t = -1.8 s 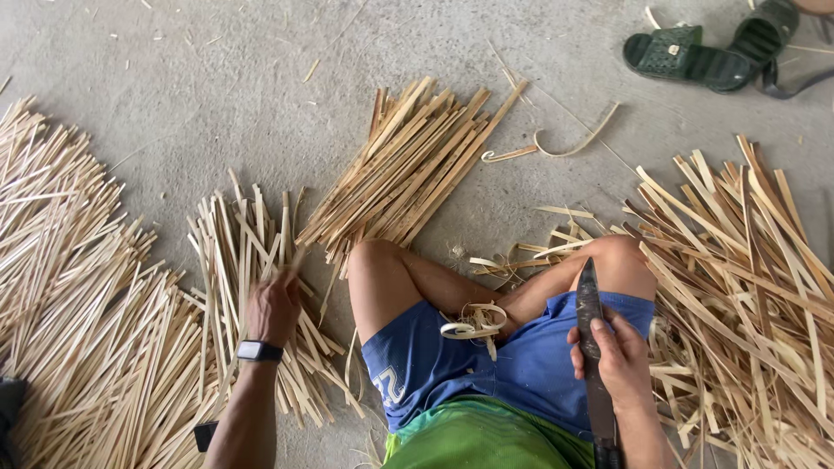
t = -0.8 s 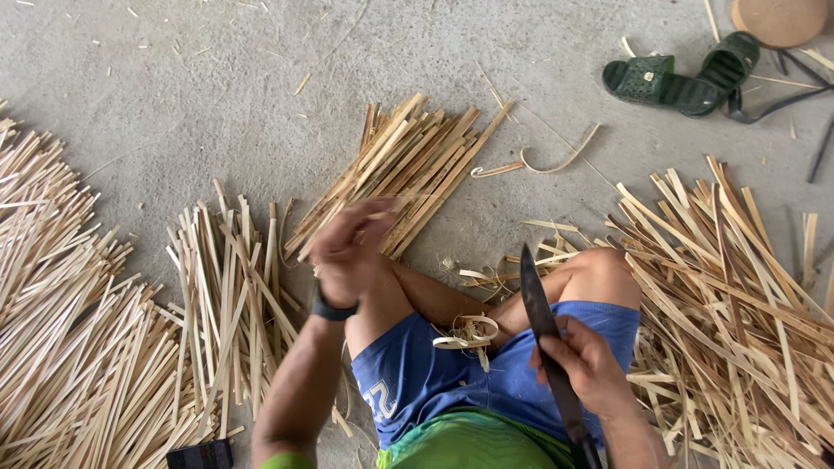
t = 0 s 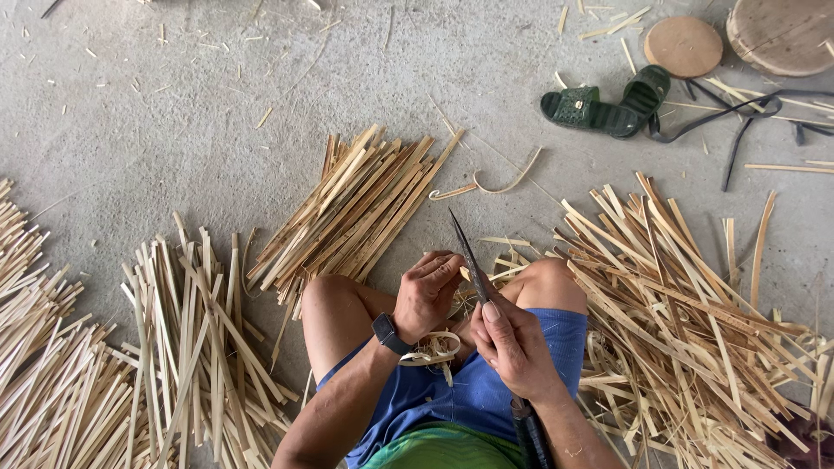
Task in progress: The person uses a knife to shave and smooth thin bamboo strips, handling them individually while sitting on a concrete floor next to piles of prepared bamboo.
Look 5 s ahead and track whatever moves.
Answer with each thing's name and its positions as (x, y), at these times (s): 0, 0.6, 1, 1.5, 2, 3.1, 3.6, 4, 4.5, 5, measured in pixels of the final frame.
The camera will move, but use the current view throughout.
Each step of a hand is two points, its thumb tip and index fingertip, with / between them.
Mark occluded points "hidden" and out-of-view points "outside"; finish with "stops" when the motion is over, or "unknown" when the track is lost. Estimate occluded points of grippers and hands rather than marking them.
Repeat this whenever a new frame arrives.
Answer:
large knife with black handle: (502, 339) (500, 303) (501, 294) (493, 288) (510, 295) (501, 332) (536, 364) (706, 357) (521, 388) (532, 387)
thin bamboo strip: (464, 272) (475, 268) (467, 256) (478, 272) (486, 266) (478, 305) (472, 358) (324, 298) (462, 196) (479, 340)
left hand: (462, 274)/(465, 256) (472, 271)/(477, 250) (458, 257)/(462, 237) (479, 267)/(482, 260) (470, 262)/(480, 260) (388, 295)/(405, 314) (347, 381)/(374, 406) (304, 325)/(311, 360) (397, 299)/(409, 309) (361, 383)/(370, 382)
right hand: (489, 308)/(482, 336) (506, 308)/(481, 311) (508, 315)/(490, 266) (490, 294)/(478, 254) (526, 294)/(493, 282) (500, 285)/(455, 291) (536, 305)/(495, 310) (683, 327)/(633, 320) (508, 378)/(492, 328) (528, 328)/(505, 358)

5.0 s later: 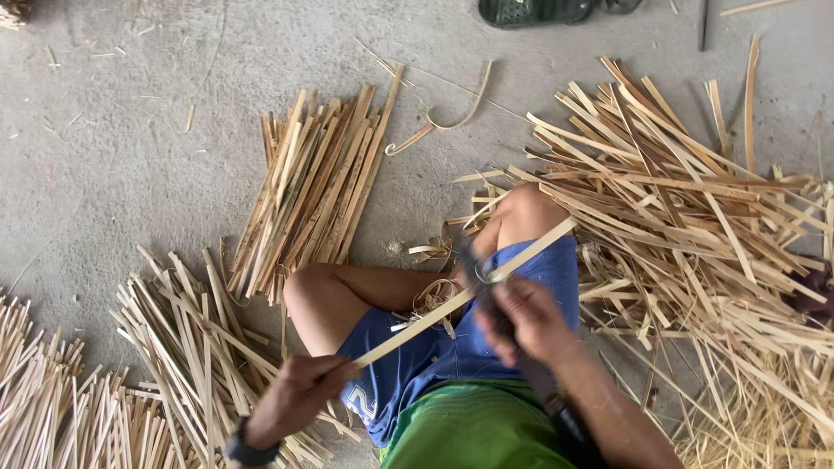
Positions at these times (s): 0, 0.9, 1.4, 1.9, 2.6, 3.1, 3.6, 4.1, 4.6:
large knife with black handle: (515, 341) (516, 330) (489, 354) (540, 334) (564, 296) (511, 293) (498, 298) (618, 294) (581, 316)
thin bamboo strip: (459, 300) (383, 291) (485, 271) (377, 330) (205, 327) hidden hidden hidden hidden
bundle of bamboo strips: hidden hidden hidden hidden hidden (274, 182) (283, 189) (416, 269) (448, 303)
left hand: (347, 378)/(358, 372) (376, 328)/(357, 302) (356, 360)/(366, 361) (246, 410)/(255, 410) (241, 350)/(210, 341) (291, 225)/(227, 209) (278, 224)/(268, 213) (349, 263)/(356, 239) (450, 313)/(459, 292)
right hand: (499, 281)/(483, 317) (494, 276)/(485, 294) (455, 306)/(450, 339) (524, 266)/(505, 276) (557, 262)/(546, 260) (512, 291)/(502, 295) (494, 289)/(488, 296) (622, 264)/(596, 278) (579, 288)/(573, 289)

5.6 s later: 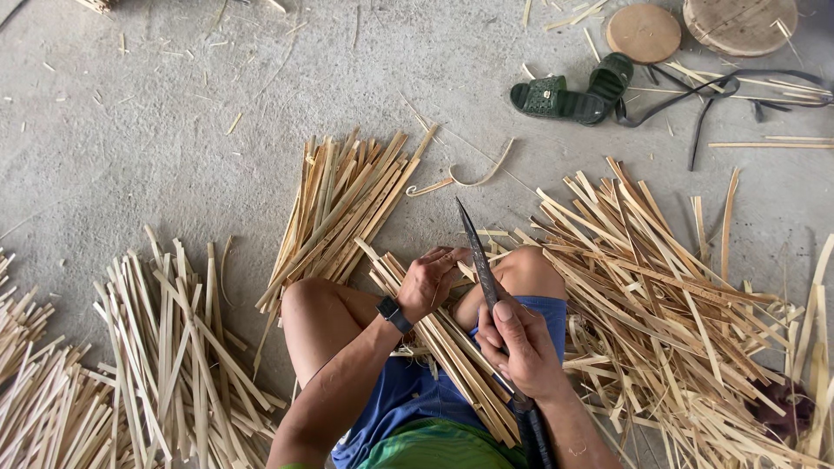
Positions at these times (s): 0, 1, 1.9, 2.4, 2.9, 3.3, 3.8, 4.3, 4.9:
large knife with black handle: (504, 326) (498, 321) (525, 333) (565, 321) (462, 359) (511, 358) (533, 344) (584, 321) (631, 301)
thin bamboo strip: (465, 270) (457, 269) (477, 267) (512, 250) (428, 351) (454, 368) (474, 363) (210, 336) hidden
left hand: (454, 270)/(468, 249) (446, 269)/(456, 253) (443, 267)/(464, 262) (481, 264)/(482, 253) (354, 338)/(374, 355) (210, 383)/(251, 395) (308, 428)/(340, 444) (199, 412)/(219, 434) (453, 363)/(473, 349)
right hand: (500, 306)/(468, 296) (486, 308)/(465, 272) (527, 291)/(497, 294) (586, 272)/(548, 262) (471, 313)/(423, 330) (508, 310)/(491, 343) (543, 302)/(497, 314) (619, 308)/(568, 312) (646, 311)/(592, 303)

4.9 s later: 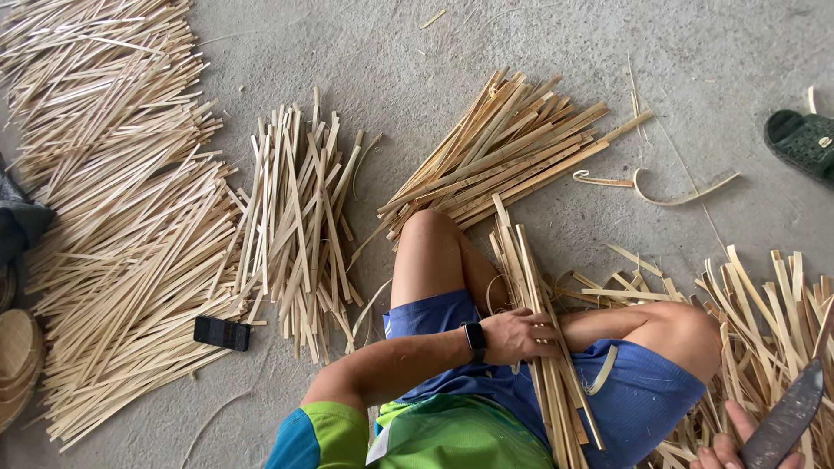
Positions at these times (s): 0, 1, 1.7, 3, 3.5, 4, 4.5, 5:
large knife with black handle: (784, 419) (632, 373) (632, 374) (623, 365) (618, 364) (695, 418) (657, 388) (609, 390)
thin bamboo strip: hidden (589, 283) (585, 283) (583, 284) (611, 301) (666, 296) (712, 334) (554, 368)
left hand: (534, 355)/(562, 356) (578, 278)/(595, 264) (573, 269)/(594, 263) (573, 267)/(585, 259) (615, 303)/(605, 288) (574, 244)/(582, 256) (631, 351)/(637, 317) (394, 271)/(419, 285)
right hand: (798, 442)/(725, 390) (649, 352)/(603, 364) (643, 366)/(605, 389) (634, 352)/(592, 342) (636, 340)/(607, 295) (762, 371)/(725, 327) (711, 357)/(641, 321) (634, 348)/(584, 340)

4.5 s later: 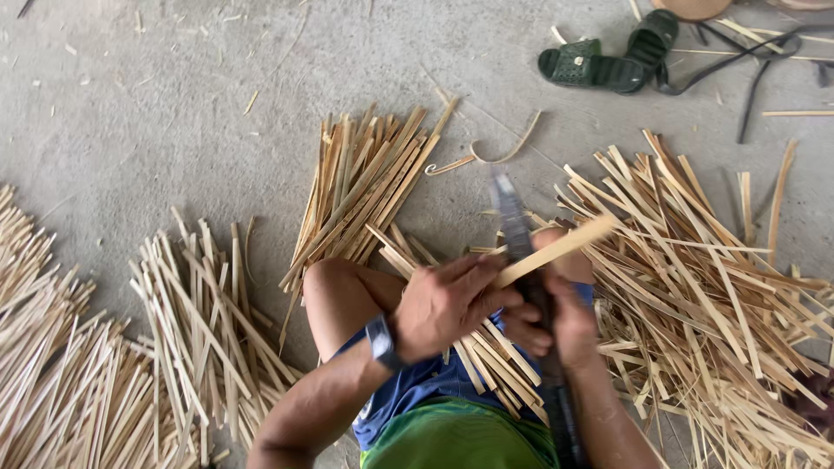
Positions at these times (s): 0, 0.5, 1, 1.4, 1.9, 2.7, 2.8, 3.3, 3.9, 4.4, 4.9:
large knife with black handle: (538, 319) (526, 339) (568, 336) (748, 368) (537, 324) (506, 321) (504, 322) (507, 325) (557, 364) (671, 344) (586, 350)
thin bamboo strip: (547, 255) (474, 346) (501, 344) (381, 236) (470, 248) (468, 261) (468, 264) (471, 267) (505, 257) hidden hidden
left hand: (500, 301)/(491, 272) (299, 340)/(331, 339) (344, 376)/(367, 398) (370, 289)/(382, 274) (466, 253)/(483, 231) (465, 264)/(471, 248) (467, 262)/(472, 245) (459, 266)/(465, 249) (446, 262)/(458, 259) (258, 334)/(264, 328) (458, 315)/(478, 307)
right hand: (556, 273)/(506, 271) (524, 293)/(492, 307) (583, 302)/(538, 306) (760, 345)/(696, 329) (540, 298)/(514, 288) (508, 312)/(484, 310) (502, 306)/(481, 303) (505, 313)/(478, 283) (547, 287)/(541, 302) (698, 305)/(668, 292) (593, 296)/(553, 284)

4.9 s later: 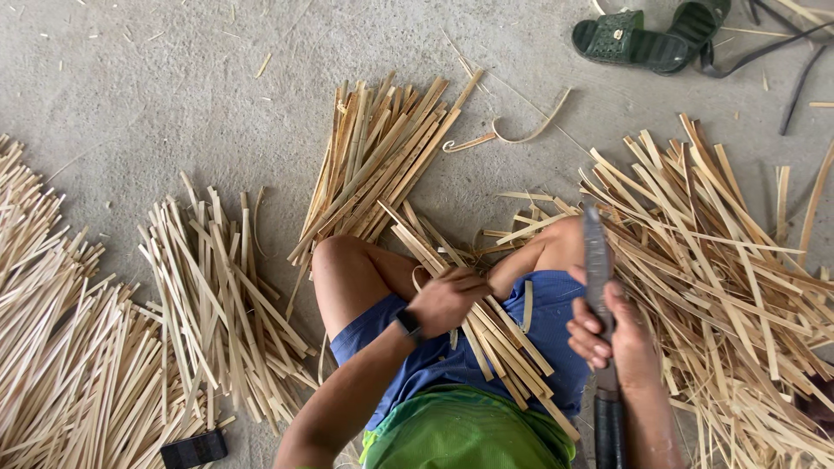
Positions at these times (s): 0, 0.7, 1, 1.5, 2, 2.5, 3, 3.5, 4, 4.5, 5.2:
large knife with black handle: (603, 339) (573, 325) (545, 323) (529, 316) (527, 310) (527, 320) (524, 314) (608, 319) (536, 324) (543, 324) (793, 423)
thin bamboo strip: hidden (483, 237) (489, 240) (488, 246) (490, 246) (483, 251) (497, 265) (538, 224) (519, 259) (478, 331) (334, 238)
left hand: (469, 294)/(490, 288) (480, 241)/(483, 232) (481, 243)/(493, 224) (482, 246)/(493, 225) (481, 246)/(492, 222) (471, 235)/(480, 222) (502, 262)/(498, 242) (440, 212)/(463, 218) (483, 301)/(476, 291) (242, 323)/(282, 328) (294, 333)/(306, 339)
right hand: (617, 284)/(572, 270) (581, 304)/(548, 260) (547, 299)/(511, 308) (525, 295)/(512, 327) (527, 300)/(514, 327) (534, 340)/(515, 275) (507, 296)/(494, 293) (608, 265)/(601, 236) (549, 263)/(502, 291) (546, 273)/(508, 295) outside

